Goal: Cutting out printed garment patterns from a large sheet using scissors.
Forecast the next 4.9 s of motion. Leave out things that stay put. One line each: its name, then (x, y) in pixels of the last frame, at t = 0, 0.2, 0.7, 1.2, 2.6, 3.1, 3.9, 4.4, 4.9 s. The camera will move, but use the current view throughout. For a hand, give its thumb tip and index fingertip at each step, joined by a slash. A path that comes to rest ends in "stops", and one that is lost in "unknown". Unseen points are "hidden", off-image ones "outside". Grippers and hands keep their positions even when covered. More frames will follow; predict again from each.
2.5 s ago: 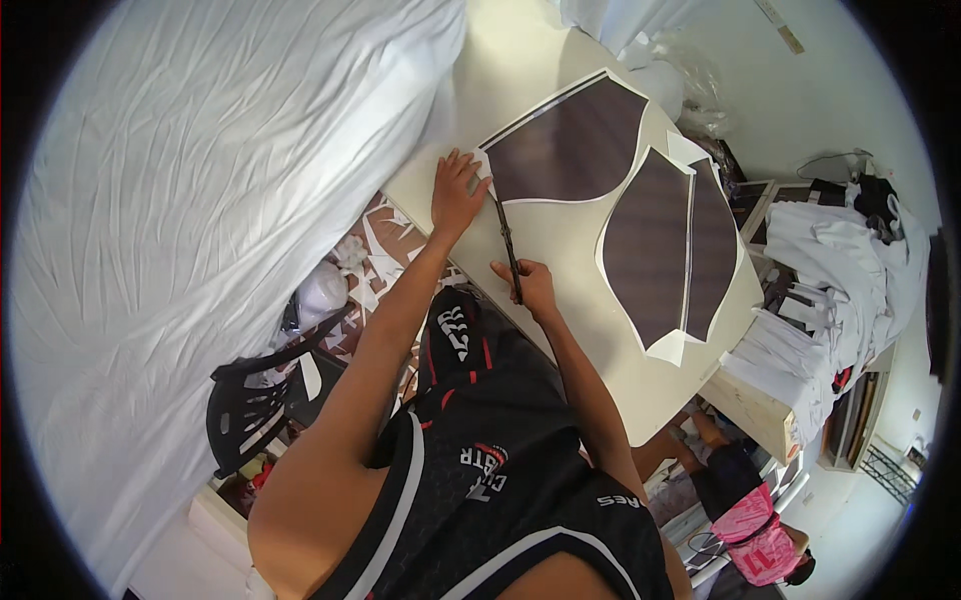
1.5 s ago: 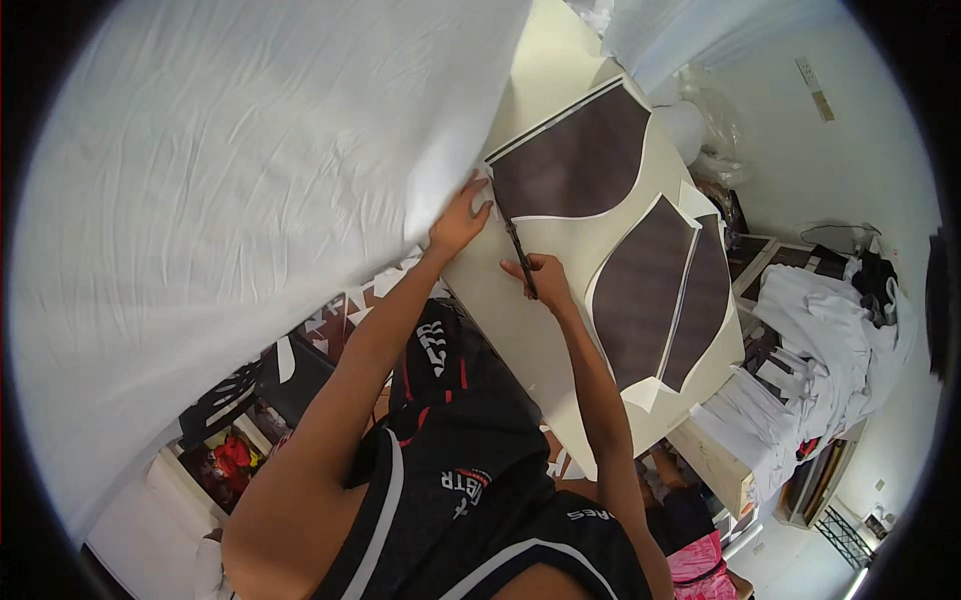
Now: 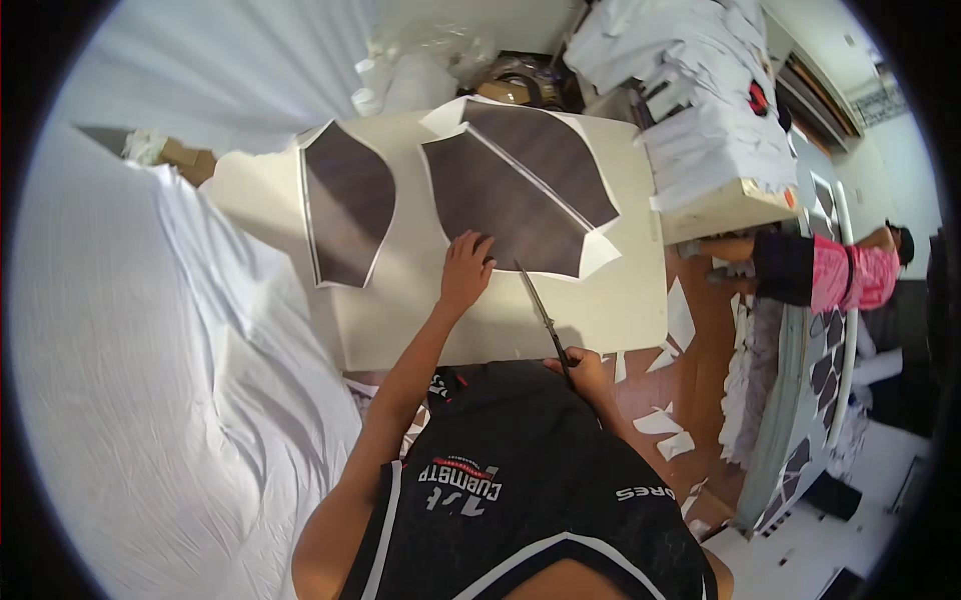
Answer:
large black scissors: (550, 327) (597, 332) (621, 339) (521, 322) (504, 303) (499, 282) (474, 289) (516, 314) (508, 343)
dark printed sleeve panel: (499, 207) (500, 204) (454, 207) (422, 218) (418, 219) (421, 221) (420, 227) (433, 229) (439, 223)
left hand: (493, 263)/(494, 245) (540, 273)/(550, 255) (518, 327)/(526, 304) (465, 318)/(447, 302) (463, 319)/(454, 304) (463, 321)/(456, 306) (465, 321)/(456, 308) (432, 341)/(429, 346) (419, 315)/(430, 317)
right hand: (546, 364)/(561, 371) (579, 364)/(589, 375) (615, 376)/(625, 381) (535, 348)/(555, 344) (528, 320)/(547, 310) (527, 295)/(543, 279) (486, 303)/(501, 285) (541, 333)/(560, 320) (526, 371)/(542, 369)

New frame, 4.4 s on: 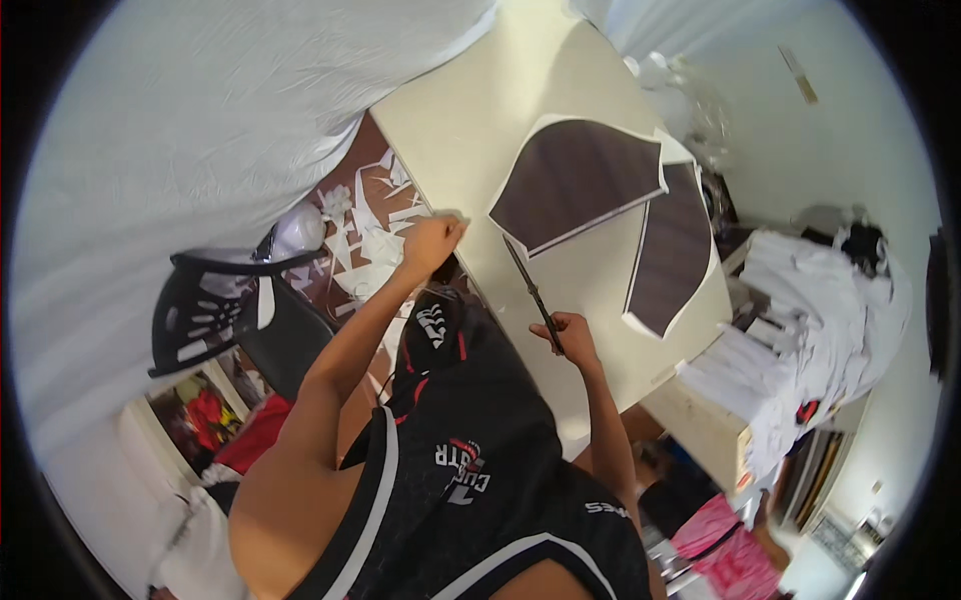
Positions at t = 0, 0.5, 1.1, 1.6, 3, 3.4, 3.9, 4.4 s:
large black scissors: (535, 294) (502, 301) (506, 338) (516, 344) (535, 308) (536, 301) (536, 302) (530, 311)
dark printed sleeve panel: (574, 180) (581, 183) (577, 216) (578, 226) (565, 209) (554, 199) (547, 191) (540, 194)
thin white fabric offcut strip: hidden hidden hidden hidden (516, 269) (510, 268) (502, 262) (487, 262)
left hand: (467, 229)/(458, 229) (482, 204)/(485, 216) (504, 275)/(505, 279) (512, 287)/(512, 294) (513, 280)/(509, 291) (506, 280)/(506, 295) (497, 276)/(499, 285) (483, 271)/(486, 277)
right hand: (530, 326)/(550, 337) (487, 332)/(493, 347) (491, 352)/(491, 363) (500, 358)/(501, 371) (526, 328)/(540, 344) (526, 326)/(546, 340) (527, 331)/(546, 342) (522, 334)/(538, 350)

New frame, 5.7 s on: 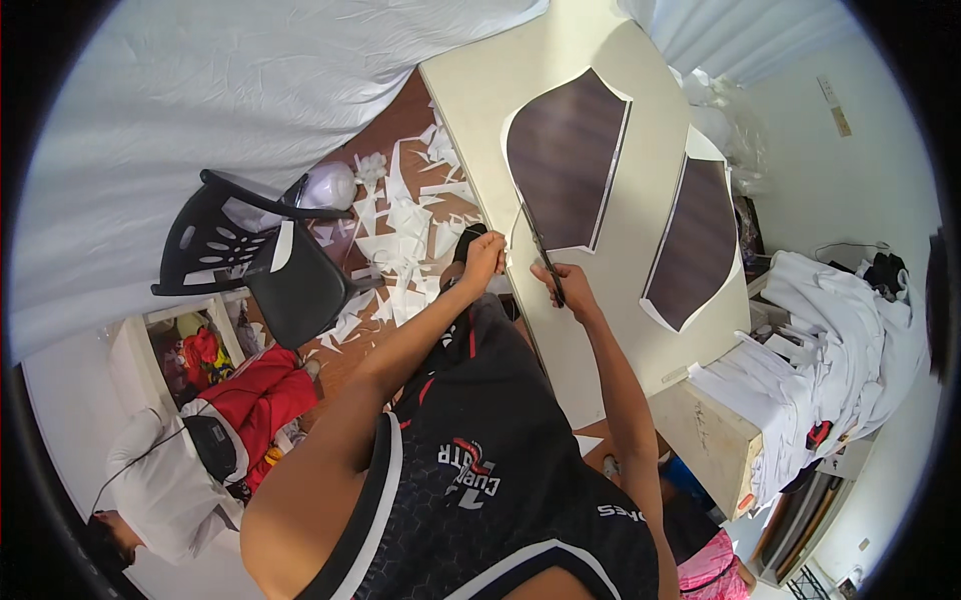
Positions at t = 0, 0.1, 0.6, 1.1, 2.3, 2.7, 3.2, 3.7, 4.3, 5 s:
large black scissors: (542, 250) (543, 252) (541, 249) (535, 242) (520, 230) (512, 226) (498, 223) (495, 211) (489, 188) (528, 306)
dark printed sleeve panel: (566, 162) (569, 162) (568, 162) (565, 163) (556, 163) (558, 168) (565, 177) (562, 180) (533, 99) (533, 99)
thin white fabric offcut strip: (514, 228) (514, 229) (504, 227) (499, 230) (485, 240) (483, 243) (478, 229) (464, 213) (423, 249) hidden
left hand: (503, 240)/(506, 247) (504, 241)/(506, 248) (494, 243)/(494, 252) (489, 246)/(488, 256) (476, 257)/(473, 268) (472, 266)/(469, 277) (447, 270)/(442, 277) (413, 258)/(412, 257) (403, 246)/(400, 243) (475, 155)/(465, 152)
right hand: (533, 268)/(550, 286) (532, 270)/(551, 288) (528, 263)/(547, 282) (522, 255)/(539, 275) (506, 243)/(525, 266) (495, 241)/(512, 264) (479, 231)/(489, 257) (474, 217)/(478, 238) (469, 201)/(469, 223) (492, 312)/(491, 333)

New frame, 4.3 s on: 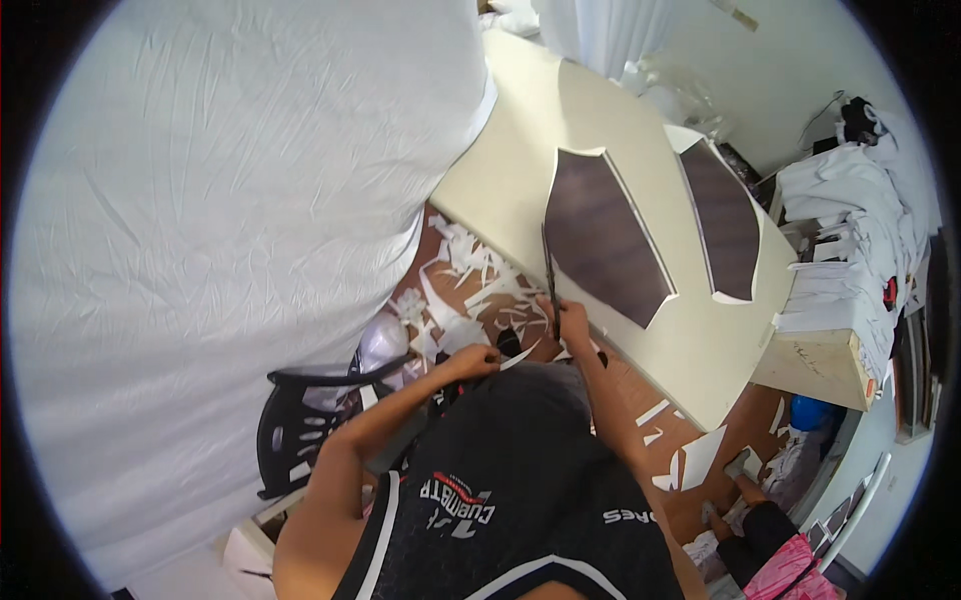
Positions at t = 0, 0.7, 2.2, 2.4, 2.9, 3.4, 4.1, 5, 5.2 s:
large black scissors: (551, 279) (630, 358) (700, 382) (699, 390) (661, 383) (637, 309) (632, 309) (644, 285) (645, 276)
dark printed sleeve panel: (724, 220) (724, 220) (727, 227) (724, 256) (716, 274) stops
left hand: (500, 365)/(494, 364) (523, 256)/(512, 258) (702, 329)/(721, 311) (705, 346)/(720, 341) (627, 243)/(645, 225) (625, 264)/(641, 245) (641, 250)/(646, 225) stops
right hand: (541, 299)/(548, 318) (605, 381)/(611, 397) (674, 386)/(667, 400) (672, 395)/(666, 409) (640, 397)/(641, 404) (623, 323)/(619, 346) (612, 322)/(610, 345) (629, 302)/(635, 322) (630, 289)/(637, 309)

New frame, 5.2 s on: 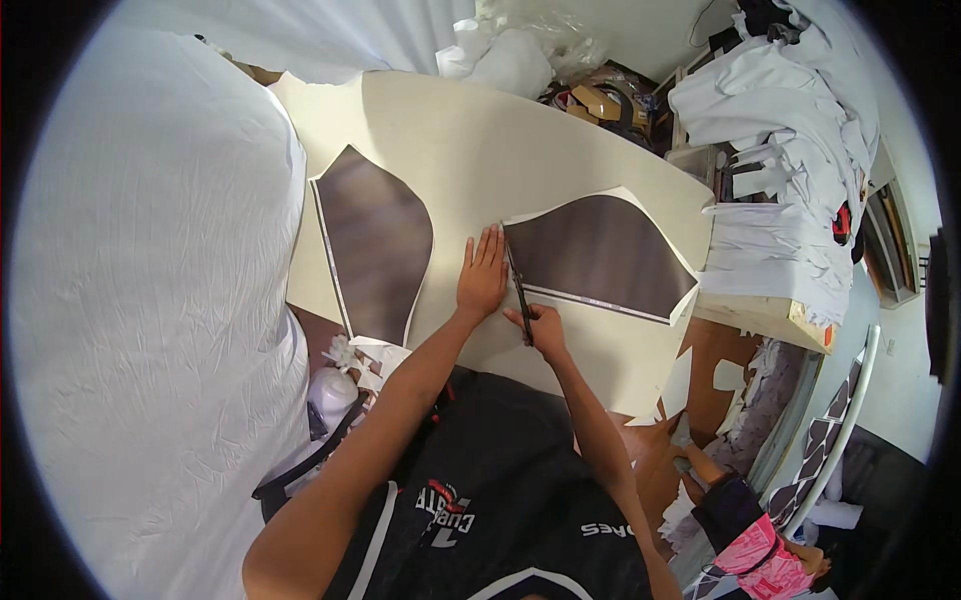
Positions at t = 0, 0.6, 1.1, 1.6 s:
large black scissors: (520, 288) (557, 351) (533, 372) (524, 353)
dark printed sleeve panel: (601, 253) (607, 253) (587, 220) (575, 227)
left hand: (505, 263)/(499, 231) (521, 218)/(511, 206) (526, 281)/(525, 285) (524, 294)/(521, 297)
right hand: (505, 310)/(521, 325) (537, 382)/(549, 397) (516, 400)/(518, 412) (508, 378)/(510, 391)

